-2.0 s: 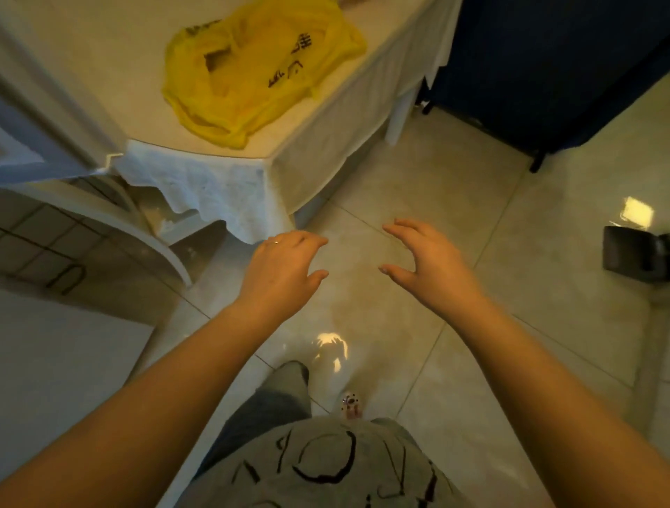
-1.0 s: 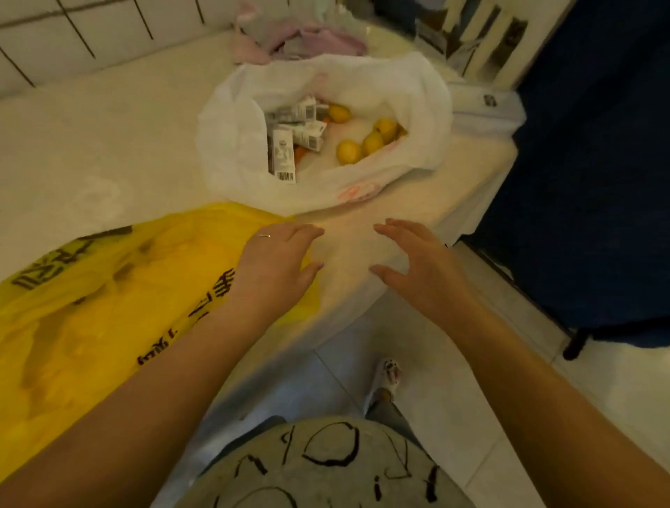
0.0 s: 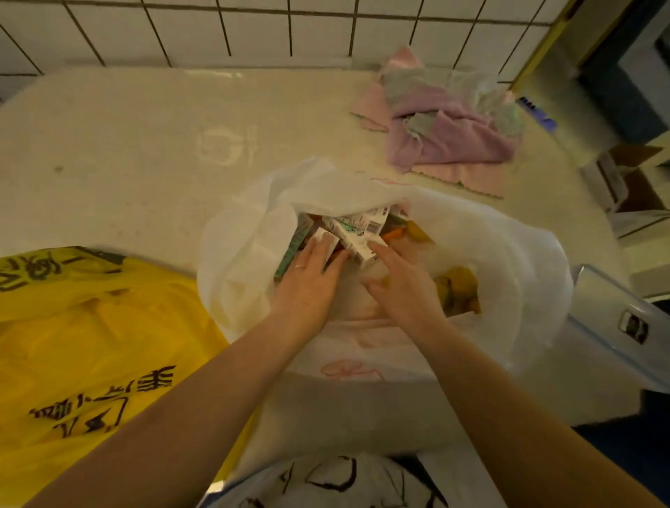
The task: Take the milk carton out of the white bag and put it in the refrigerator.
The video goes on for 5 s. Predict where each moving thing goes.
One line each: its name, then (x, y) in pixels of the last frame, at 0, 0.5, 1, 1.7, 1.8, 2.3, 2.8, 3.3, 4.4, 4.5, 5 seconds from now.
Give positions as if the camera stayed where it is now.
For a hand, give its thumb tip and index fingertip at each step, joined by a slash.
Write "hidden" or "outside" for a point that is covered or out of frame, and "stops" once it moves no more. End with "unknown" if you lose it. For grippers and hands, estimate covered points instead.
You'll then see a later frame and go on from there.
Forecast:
white and green milk carton: (322, 245) (323, 245) (343, 283) (348, 288) (349, 291) (353, 292) (320, 284) outside hidden hidden hidden
white and green milk carton: (368, 219) (368, 219) (368, 219) (361, 236) (362, 240) (382, 260) (400, 249) outside hidden hidden hidden
white and green milk carton: (354, 238) (350, 240) (363, 267) (364, 267) (364, 267) (364, 267) (364, 267) (364, 267) hidden hidden hidden
left hand: (330, 283)/(345, 240) (320, 276)/(338, 231) (335, 302)/(347, 261) (342, 303)/(337, 270) (344, 303)/(339, 272) (343, 308)/(338, 265) (329, 308)/(280, 247) outside unknown
right hand: (363, 274)/(370, 235) (359, 252)/(355, 228) (371, 291)/(378, 263) (367, 261)/(374, 221) (369, 260)/(379, 219) (387, 287)/(403, 246) (398, 300)/(420, 247) outside unknown

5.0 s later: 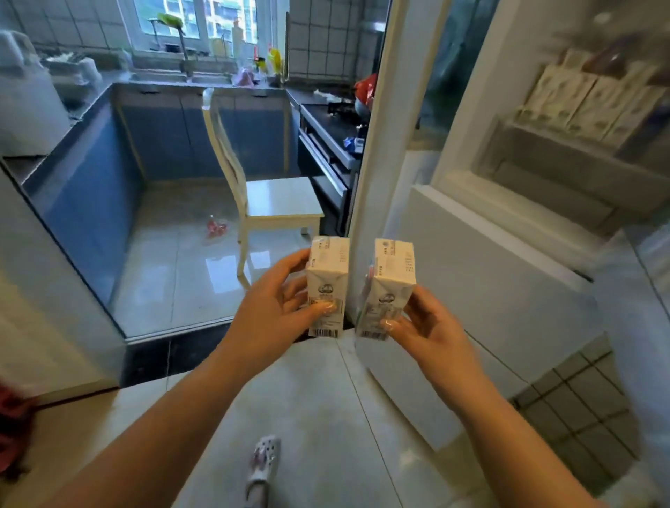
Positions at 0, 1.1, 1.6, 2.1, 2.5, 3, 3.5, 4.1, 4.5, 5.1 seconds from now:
white and green milk carton: (327, 286) (552, 123) (630, 123) (650, 147) (650, 142) (654, 146) (663, 144) (661, 140) (667, 136) (667, 136)
white and green milk carton: (386, 288) (609, 134) outside outside outside outside outside outside outside outside
left hand: (329, 305)/(319, 248) (542, 109)/(555, 80) (622, 108)/(638, 82) (644, 128)/(661, 100) (638, 130)/(666, 80) (627, 144)/outside (638, 140)/outside (635, 137)/outside (586, 146)/(626, 108) (471, 255)/(513, 238)
right hand: (385, 326)/(386, 280) (578, 129)/(593, 108) (653, 124)/outside (661, 136)/outside (655, 132)/outside (660, 136)/outside outside (661, 129)/outside (623, 149)/outside (474, 258)/(522, 239)

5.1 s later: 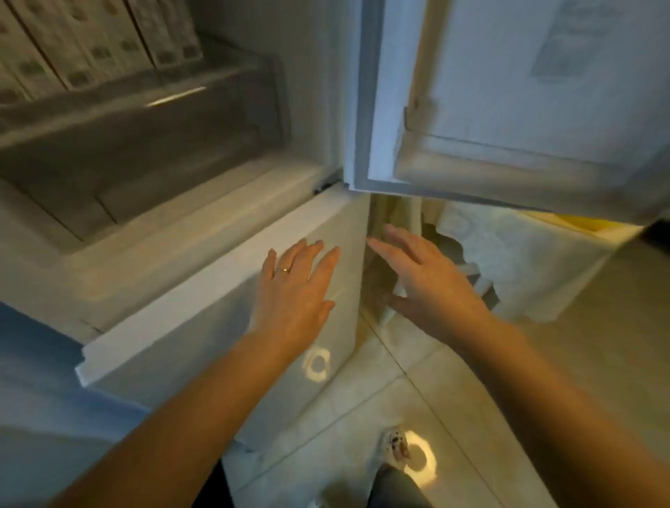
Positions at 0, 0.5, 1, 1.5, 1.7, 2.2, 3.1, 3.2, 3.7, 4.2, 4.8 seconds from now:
white and green milk carton: hidden hidden hidden hidden (647, 117) (647, 117) (650, 113) (644, 115) (638, 116) (664, 105) (665, 114)
left hand: (336, 297)/(335, 239) (580, 415)/(589, 363) outside outside outside outside (669, 123)/(649, 105) (664, 126)/(643, 106) (660, 115)/(636, 107) outside outside
right hand: (376, 297)/(369, 231) (667, 451)/outside outside outside outside outside outside/(656, 99) (663, 119)/(647, 101) (648, 124)/(631, 106) (666, 116)/(650, 104) outside/(662, 87)

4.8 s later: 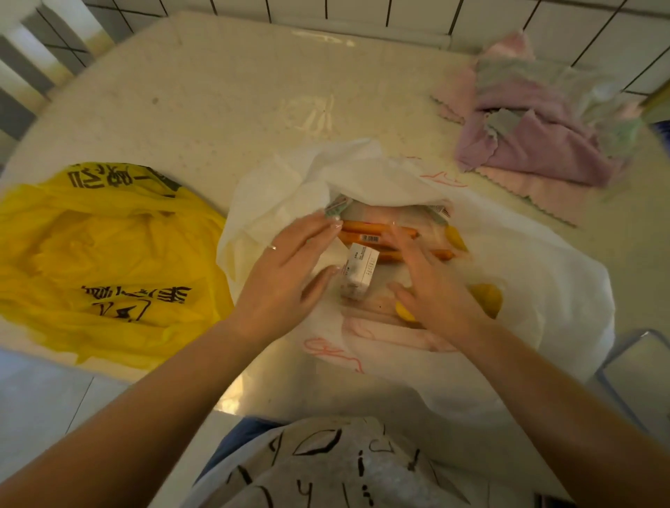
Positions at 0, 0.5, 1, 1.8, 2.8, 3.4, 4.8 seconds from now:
white and green milk carton: (360, 270) (360, 270) (360, 270) (360, 270) (360, 270) (360, 268) outside
white and green milk carton: (337, 207) (337, 207) (337, 207) (326, 194) (326, 200) (317, 239) outside
white plastic bag: (414, 278) (409, 286) (406, 275) (403, 270) (395, 253) (403, 266) hidden
left hand: (335, 261)/(331, 215) (313, 237)/(334, 193) (293, 191)/(310, 164) (322, 203)/(317, 180) (329, 209)/(312, 183) (324, 252)/(309, 209) unknown
right hand: (387, 282)/(391, 215) (376, 221)/(345, 199) (355, 176)/(327, 156) (353, 175)/(328, 167) (328, 196)/(324, 150) (341, 285)/(354, 238) outside

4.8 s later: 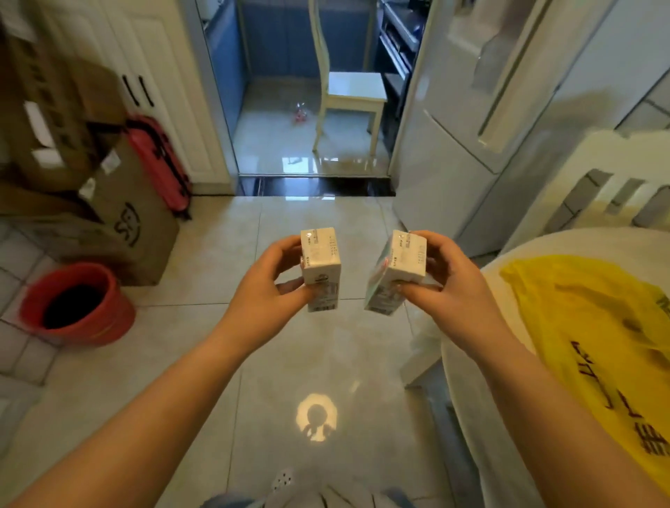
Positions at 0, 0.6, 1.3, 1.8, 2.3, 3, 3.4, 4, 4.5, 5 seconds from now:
white and green milk carton: (397, 272) (359, 105) (426, 14) outside outside outside outside outside stops
white and green milk carton: (320, 268) (323, 111) (405, 16) outside outside outside outside outside stops
left hand: (322, 283)/(313, 236) (321, 120)/(317, 87) (402, 18)/outside outside outside outside outside outside stops
right hand: (392, 284)/(406, 236) (358, 113)/(365, 80) (424, 18)/outside outside outside outside outside outside outside outside

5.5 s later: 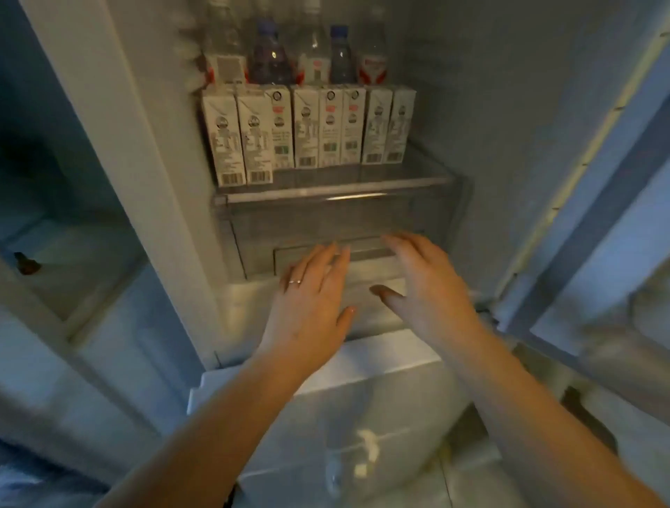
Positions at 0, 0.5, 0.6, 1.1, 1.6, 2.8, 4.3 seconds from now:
left hand: (354, 308)/(340, 249) outside outside outside outside outside outside
right hand: (372, 294)/(384, 240) outside outside unknown

